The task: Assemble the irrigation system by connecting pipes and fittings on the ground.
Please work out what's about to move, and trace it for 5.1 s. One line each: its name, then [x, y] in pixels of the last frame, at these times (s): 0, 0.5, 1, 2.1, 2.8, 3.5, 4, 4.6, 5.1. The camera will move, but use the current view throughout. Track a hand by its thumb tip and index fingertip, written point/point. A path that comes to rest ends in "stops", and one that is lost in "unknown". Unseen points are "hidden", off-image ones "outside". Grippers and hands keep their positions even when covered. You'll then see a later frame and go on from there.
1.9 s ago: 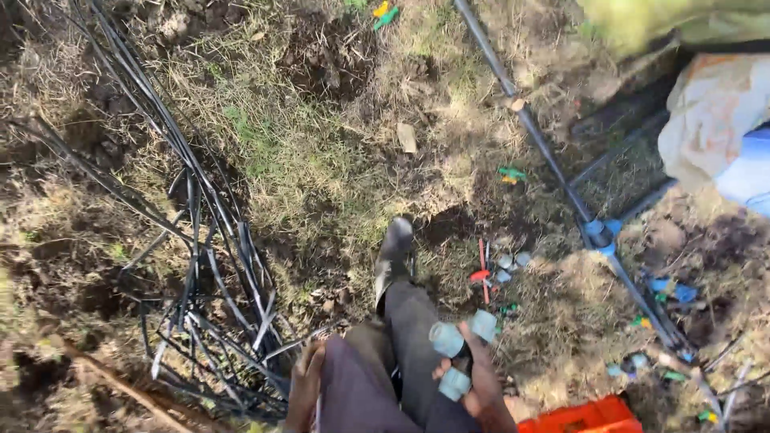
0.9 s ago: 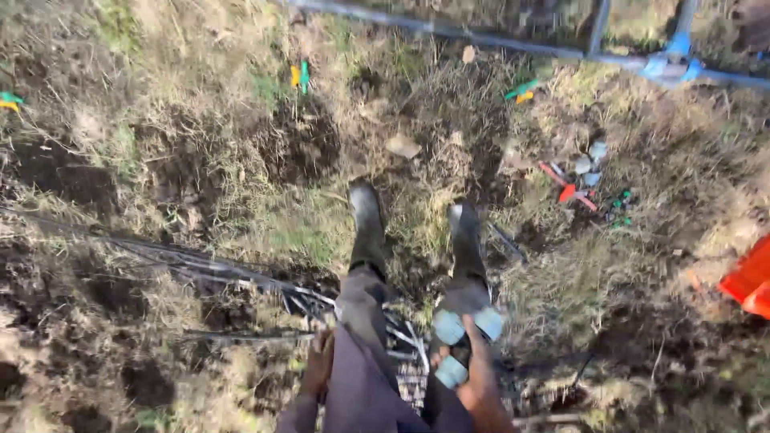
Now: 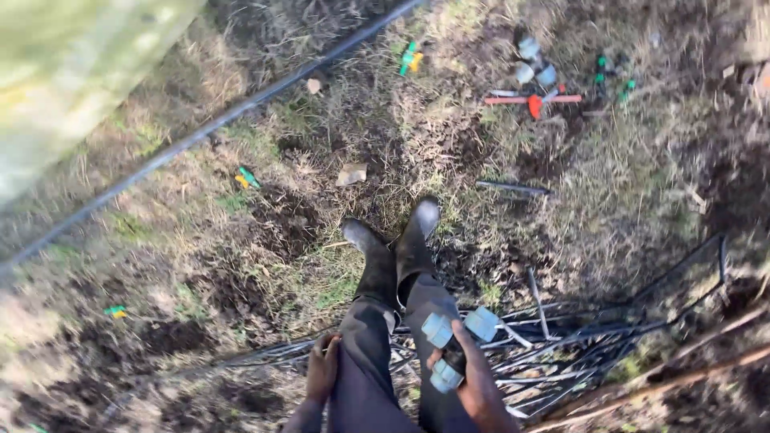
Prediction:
black tee pipe fitting with pale blue caps: [457, 345] [528, 307] [494, 207] hidden [487, 52] stops
small green valve with yellow handle: [410, 59] [410, 59] [410, 59] [410, 59] [421, 69] [443, 84] [471, 94] [443, 86] [414, 72]
left hand: [334, 340]/[337, 337] [370, 274]/[373, 273] [385, 195]/[385, 195] [410, 57]/[407, 43] [430, 65]/[424, 51] [450, 74]/[458, 73] [486, 82]/[495, 71] [448, 80]/[450, 72] [426, 49]/[422, 52]
right hand: [457, 326]/[435, 326] [533, 286]/[507, 283] [484, 189]/[480, 210] unknown

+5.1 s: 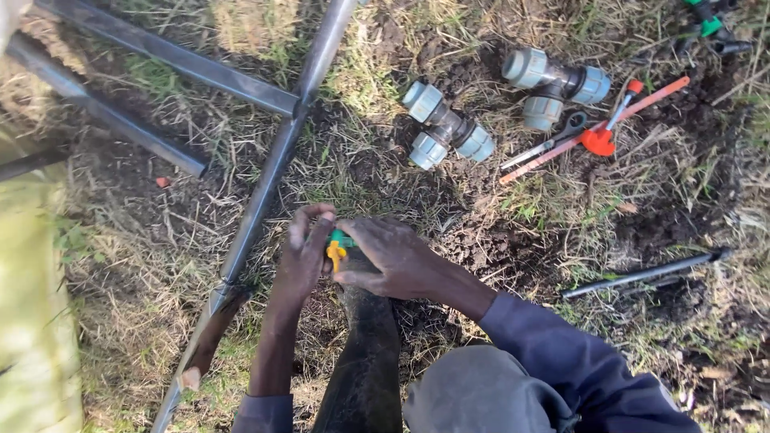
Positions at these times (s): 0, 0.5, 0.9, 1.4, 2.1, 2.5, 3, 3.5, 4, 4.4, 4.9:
small green valve with yellow handle: [339, 244] [326, 210] [314, 167] [311, 166] [310, 170] [308, 165] [311, 170] [304, 161] [301, 150] [311, 161] [317, 161]
left hand: [328, 216]/[332, 210] [308, 171]/[311, 169] [277, 139]/[273, 132] [273, 146]/[292, 145] [274, 137]/[296, 159] [269, 131]/[287, 156] [272, 120]/[294, 148] [275, 127]/[293, 151] [274, 128]/[296, 158] [282, 125]/[299, 161] [279, 122]/[295, 172]
right hand: [338, 275]/[335, 222] [312, 226]/[314, 201] [307, 176]/[311, 166] [307, 182]/[312, 156] [289, 158]/[292, 166] [299, 150]/[291, 167] [303, 151]/[298, 163] [293, 128]/[301, 162] [287, 119]/[287, 148] [308, 138]/[310, 154] [406, 149]/[445, 118]

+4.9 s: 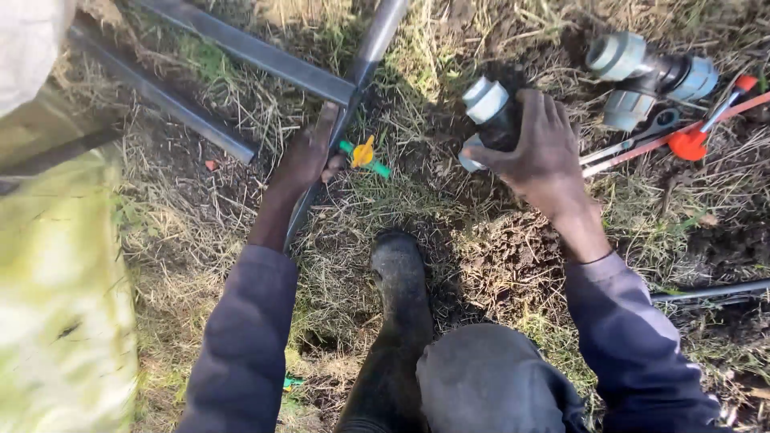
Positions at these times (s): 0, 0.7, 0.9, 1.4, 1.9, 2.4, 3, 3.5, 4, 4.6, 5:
black tee pipe fitting with pale blue caps: [499, 125] [409, 187] [401, 190] [413, 187] [395, 200] [394, 199] [392, 197] [394, 192] [396, 188] [391, 187] [394, 174]
small green valve with yellow handle: [363, 156] [360, 156] [358, 157] [360, 162] [356, 164] [352, 163] [347, 168] [350, 161] stops
left hand: [327, 116]/[340, 166] [332, 110]/[343, 158] [339, 122]/[346, 155] [356, 161]/[353, 148] [348, 173]/[324, 149] [352, 169]/[340, 142] [346, 159]/[316, 146] [351, 139]/[328, 126] [357, 142]/[340, 148] [353, 141]/[341, 149] [349, 164]/[329, 174]
right hand: [461, 152]/[506, 118] [382, 202]/[398, 179] [375, 199]/[403, 183] [383, 167]/[393, 167] [370, 195]/[401, 188] [371, 187]/[400, 185] [373, 183]/[393, 179] [364, 183]/[378, 161] [379, 175]/[382, 155] [388, 167]/[374, 154] [363, 166]/[390, 166]

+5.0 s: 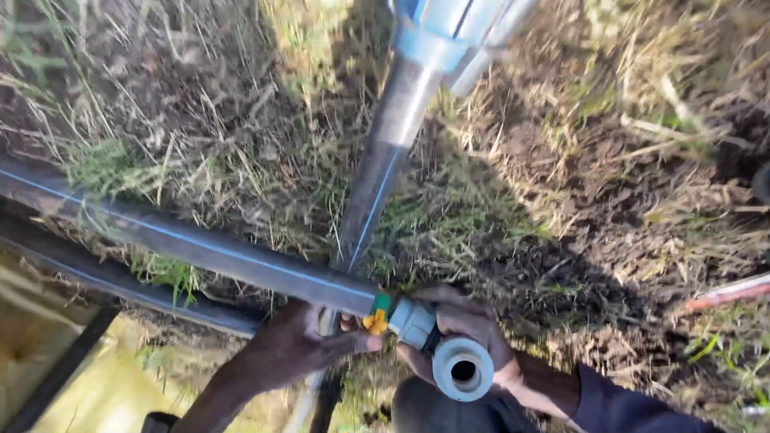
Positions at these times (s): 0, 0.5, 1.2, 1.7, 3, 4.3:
black tee pipe fitting with pale blue caps: [444, 346] [445, 348] [449, 338] [439, 367] [427, 380] [434, 349]
small green valve with yellow handle: [379, 314] [380, 322] [380, 312] [375, 337] [352, 343] [375, 365]
left hand: [383, 353]/[358, 330] [374, 352]/[336, 362] [374, 349]/[369, 311] [375, 343]/[364, 330] [351, 354]/[347, 273] [337, 313]/[336, 285]
right hand: [401, 357]/[438, 349] [402, 353]/[441, 343] [412, 336]/[408, 318] [417, 338]/[412, 314] [393, 352]/[417, 347] [405, 390]/[422, 364]

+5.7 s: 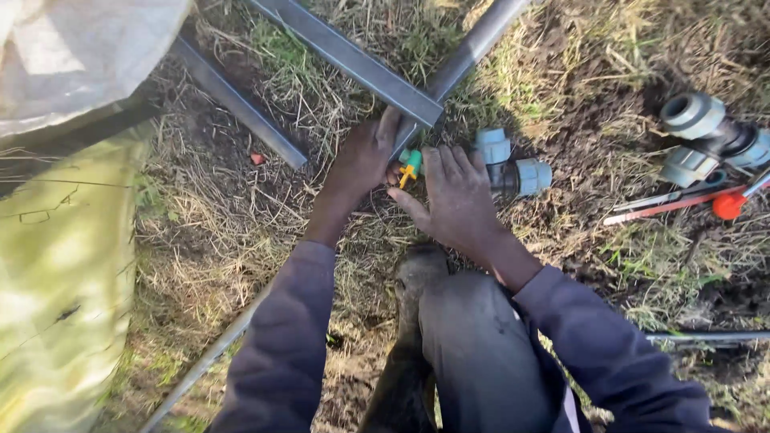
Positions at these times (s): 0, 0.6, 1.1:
small green valve with yellow handle: [409, 166] [411, 190] [411, 177]
left hand: [397, 129]/[399, 169] [409, 147]/[400, 163] [394, 136]/[399, 169]
right hand: [387, 198]/[423, 154] [390, 202]/[420, 174] [418, 155]/[404, 197]

